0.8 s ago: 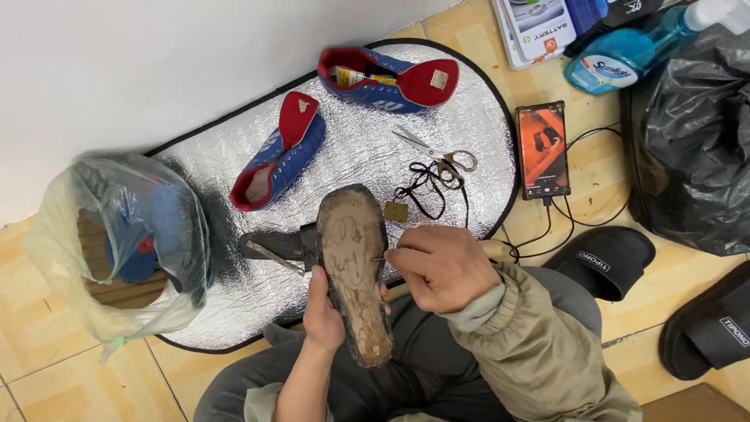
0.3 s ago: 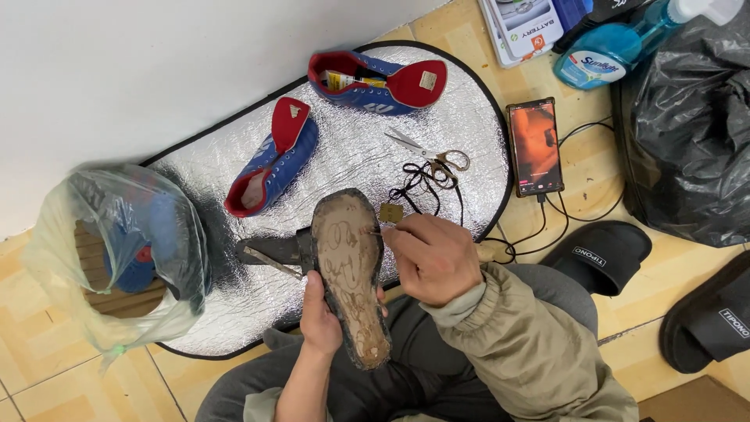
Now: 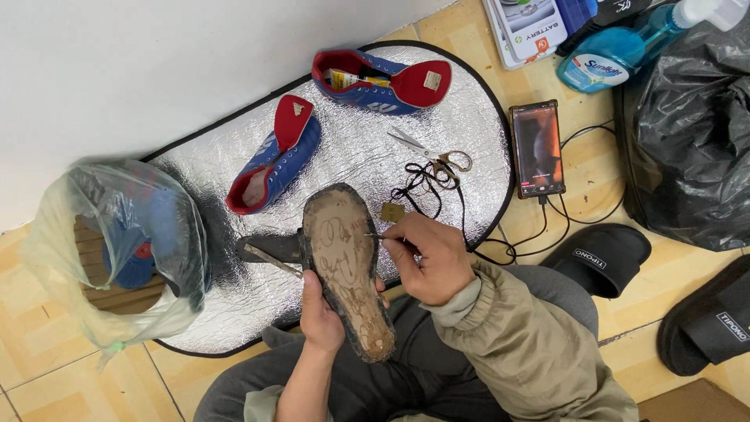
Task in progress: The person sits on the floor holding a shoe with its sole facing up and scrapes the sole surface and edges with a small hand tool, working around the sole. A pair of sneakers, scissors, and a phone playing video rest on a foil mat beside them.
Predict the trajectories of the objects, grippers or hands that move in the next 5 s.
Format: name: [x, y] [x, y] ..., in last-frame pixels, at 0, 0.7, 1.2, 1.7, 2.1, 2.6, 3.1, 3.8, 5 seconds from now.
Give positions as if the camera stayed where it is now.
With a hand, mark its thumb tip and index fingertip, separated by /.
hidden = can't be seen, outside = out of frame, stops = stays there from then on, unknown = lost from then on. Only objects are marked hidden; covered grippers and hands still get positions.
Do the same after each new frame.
black sandal with worn brown sole: [347, 268] [346, 269] [348, 269] [347, 270] [348, 271] [348, 271] [358, 261] [407, 300] [387, 224]
small thin metal scraping tool: [375, 236] [372, 239] [370, 239] [371, 240] [372, 241] [370, 240] [371, 234] [389, 279] [356, 254]
left hand: [306, 274]/[358, 254] [306, 276]/[356, 258] [307, 277]/[359, 259] [307, 277]/[359, 260] [307, 277]/[360, 260] [308, 277]/[359, 258] [332, 281]/[368, 255] [360, 299]/[374, 275] [357, 289]/[349, 239]
right hand: [393, 244]/[390, 242] [390, 247]/[386, 243] [390, 246]/[385, 244] [389, 247]/[384, 244] [389, 247]/[384, 244] [389, 248]/[384, 245] [385, 247]/[385, 242] [401, 261]/[409, 277] [363, 256]/[361, 255]

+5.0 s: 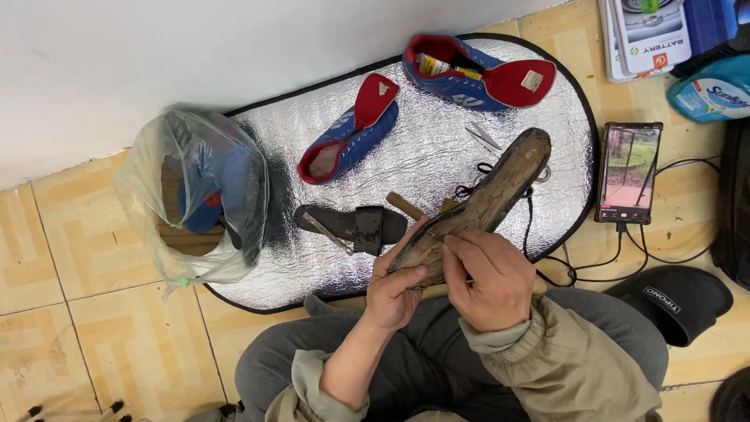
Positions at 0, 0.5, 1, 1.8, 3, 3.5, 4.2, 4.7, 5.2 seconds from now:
right hand: [445, 239]/[444, 237] [448, 239]/[447, 237] [450, 240]/[447, 241] [449, 239]/[446, 240] [448, 242]/[443, 243] [443, 243]/[439, 246] [451, 237]/[446, 240] [459, 236]/[451, 242] [459, 251]/[445, 253]

